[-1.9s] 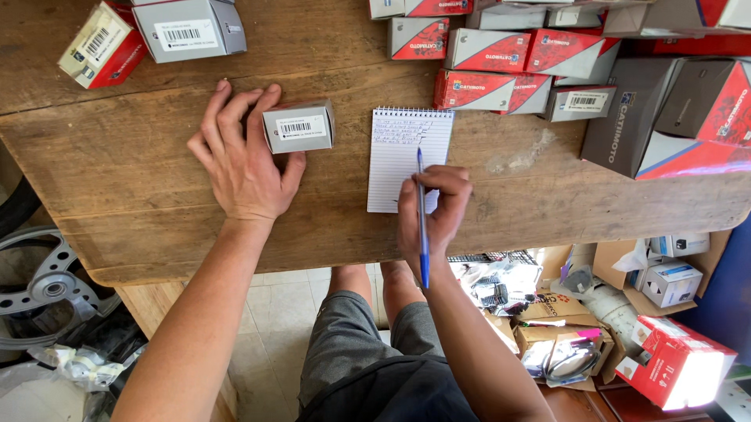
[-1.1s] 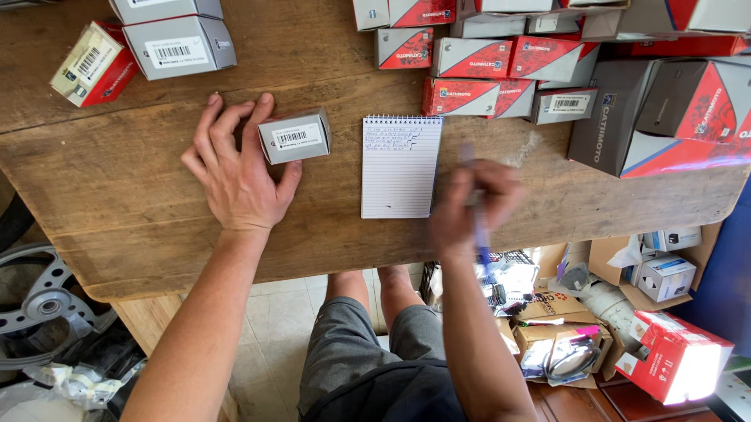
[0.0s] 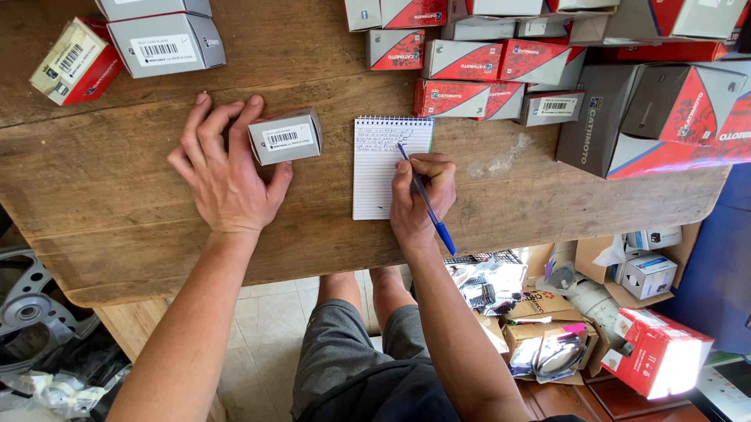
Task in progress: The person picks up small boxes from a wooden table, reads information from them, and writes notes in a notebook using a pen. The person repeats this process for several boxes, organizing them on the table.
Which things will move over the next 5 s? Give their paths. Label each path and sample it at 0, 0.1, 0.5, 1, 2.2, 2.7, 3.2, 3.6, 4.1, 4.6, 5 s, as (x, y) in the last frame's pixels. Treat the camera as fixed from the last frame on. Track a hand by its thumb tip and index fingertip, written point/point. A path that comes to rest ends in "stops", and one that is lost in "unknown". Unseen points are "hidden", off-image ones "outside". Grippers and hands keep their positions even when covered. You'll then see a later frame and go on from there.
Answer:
blue ballpoint pen: (426, 199) (426, 199) (425, 199) (425, 199) (456, 189) (456, 182) (466, 185) stops
small grey box with barcode label: (285, 137) (286, 136) (286, 136) (286, 135) (273, 148) (274, 147) (275, 147) (272, 142) (199, 149) (168, 96) (181, 97)
left hand: (288, 154)/(261, 100) (288, 155)/(262, 99) (285, 158)/(262, 99) (286, 158)/(262, 99) (284, 162)/(251, 106) (284, 163)/(252, 106) (285, 161)/(253, 105) (287, 160)/(247, 105) (227, 167)/(185, 122) (204, 126)/(145, 104) (205, 121)/(157, 115)
right hand: (408, 160)/(415, 167) (407, 160)/(415, 167) (408, 160)/(415, 167) (409, 159)/(416, 166) (453, 160)/(461, 148) (450, 165)/(472, 144) (461, 158)/(481, 146) (460, 158)/(480, 141) stops

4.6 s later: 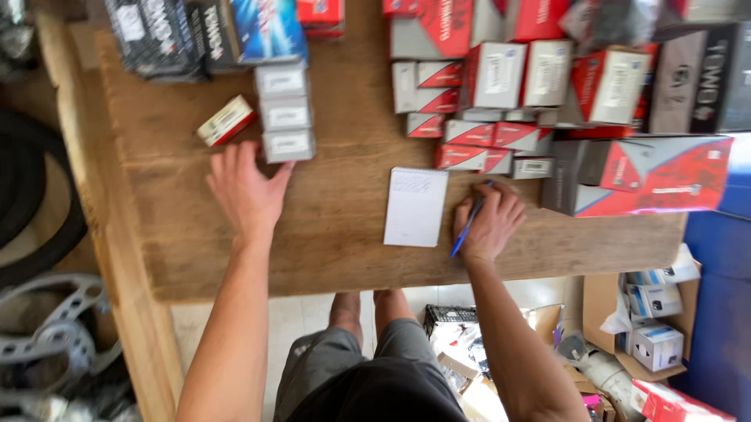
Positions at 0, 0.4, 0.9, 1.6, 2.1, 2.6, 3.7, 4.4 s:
blue ballpoint pen: (471, 220) (471, 222) (468, 224) (462, 225) (454, 204) hidden (539, 293) (484, 320)
grey and red Catimoto box: (614, 165) (614, 165) (614, 165) (614, 165) (614, 165) (614, 165) (600, 186) (419, 286)
left hand: (290, 170)/(260, 152) (292, 166)/(265, 160) (357, 228)/(352, 203) (502, 185)/(499, 154) (615, 178)/(625, 127) (598, 186)/(620, 142) (579, 212)/(588, 172) (414, 309)/(392, 274)
right hand: (467, 204)/(478, 191) (467, 204)/(478, 192) (467, 205)/(477, 192) (467, 205)/(475, 192) (459, 219)/(465, 202) (459, 225)/(471, 198) (537, 266)/(533, 259) (439, 312)/(463, 257)

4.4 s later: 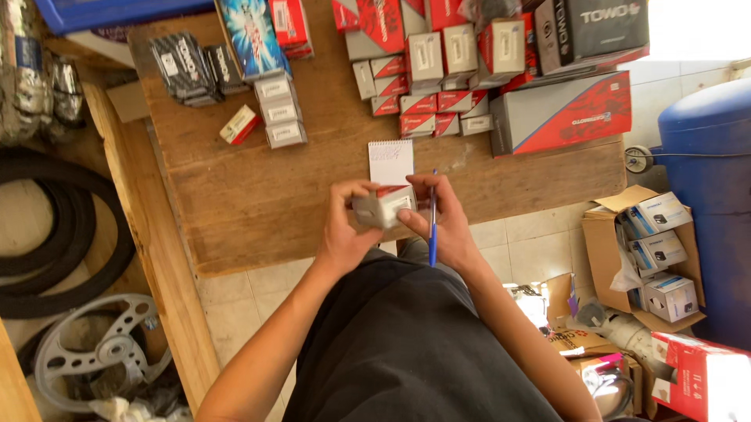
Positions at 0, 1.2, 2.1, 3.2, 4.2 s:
blue ballpoint pen: (433, 219) (419, 230) (421, 220) (426, 218) (434, 208)
grey and red Catimoto box: (386, 206) (379, 214) (383, 208) (359, 192) (347, 183)
left hand: (384, 223)/(363, 196) (375, 181)/(396, 190) (374, 176)/(388, 188) (362, 203)/(358, 176) (358, 188)/(332, 173)
right hand: (399, 217)/(412, 179) (384, 233)/(393, 196) (389, 222)/(398, 188) (404, 209)/(407, 194) (418, 187)/(424, 184)

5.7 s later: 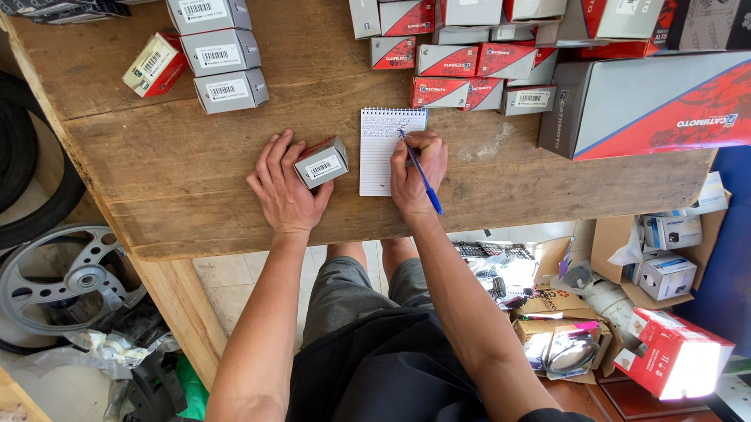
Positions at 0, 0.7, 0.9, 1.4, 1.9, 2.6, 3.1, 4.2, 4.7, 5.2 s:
blue ballpoint pen: (420, 172) (420, 171) (419, 172) (455, 185) (441, 240) (417, 243) (405, 236) (451, 157) (455, 181) (477, 165)
grey and red Catimoto box: (320, 163) (322, 162) (322, 162) (323, 163) (325, 162) (239, 148) (247, 125) stops
left hand: (333, 170)/(304, 144) (333, 172)/(304, 144) (333, 171)/(304, 143) (332, 172)/(304, 143) (333, 179)/(302, 147) (243, 168)/(214, 130) (250, 147)/(221, 132) (281, 180)/(285, 186) (286, 185)/(284, 192) (289, 187)/(288, 196)
right hand: (401, 140)/(410, 143) (402, 141)/(409, 143) (402, 140)/(409, 144) (429, 150)/(428, 150) (418, 216)/(430, 195) (391, 216)/(400, 206) (379, 212)/(390, 201) (456, 186)/(466, 202) (475, 196)/(478, 188) (512, 165)/(509, 169)

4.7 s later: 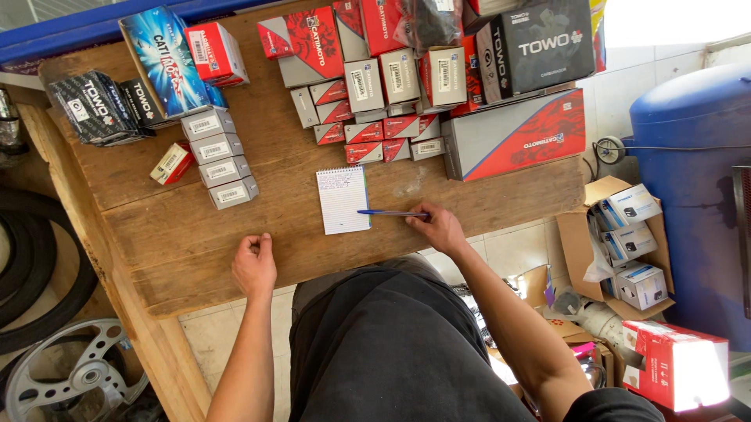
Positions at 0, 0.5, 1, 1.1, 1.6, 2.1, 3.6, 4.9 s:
blue ballpoint pen: (393, 213) (411, 201) (409, 200) (411, 200) (437, 213) (424, 210) (450, 199) (397, 221)
slim red box with white barcode end: (276, 38) (276, 38) (276, 38) (276, 38) (276, 38) (276, 38) (279, 32) (293, 165)
left hand: (266, 236)/(266, 243) (268, 237)/(268, 245) (269, 236)/(270, 245) (269, 236)/(270, 245) (269, 236)/(270, 245) (269, 236)/(271, 245) (304, 53)/(276, 14) (284, 170)/(282, 151)
right hand: (409, 222)/(412, 216) (435, 196)/(435, 200) (428, 191)/(432, 197) (428, 190)/(432, 195) (426, 189)/(426, 181) (425, 208)/(416, 187) (408, 204)/(417, 222) (387, 192)/(394, 185)

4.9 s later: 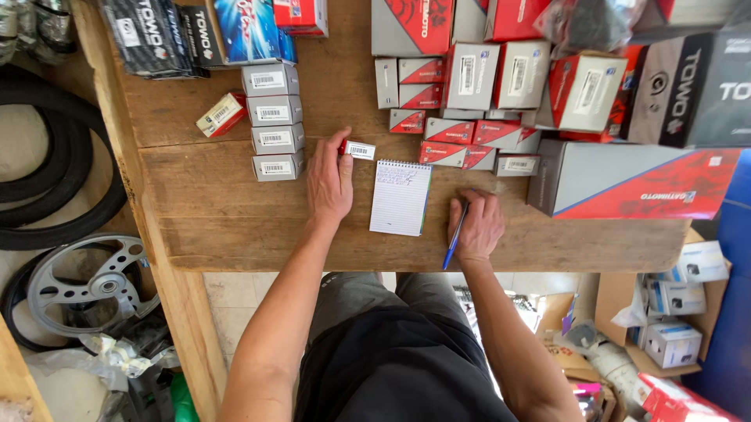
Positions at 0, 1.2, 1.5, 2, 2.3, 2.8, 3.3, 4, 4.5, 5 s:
blue ballpoint pen: (455, 237) (452, 233) (454, 234) (462, 233) (461, 234) (412, 211) stops
left hand: (347, 154)/(349, 129) (381, 168)/(356, 140) (370, 169)/(350, 135) (368, 178)/(347, 139) (368, 178)/(348, 139) (374, 181)/(348, 138) (377, 190)/(350, 140) stops
right hand: (453, 202)/(462, 194) (454, 199)/(464, 193) (452, 200)/(465, 192) (457, 205)/(466, 190) (464, 199)/(475, 192) (401, 186)/(405, 184) (390, 190)/(397, 191) stops

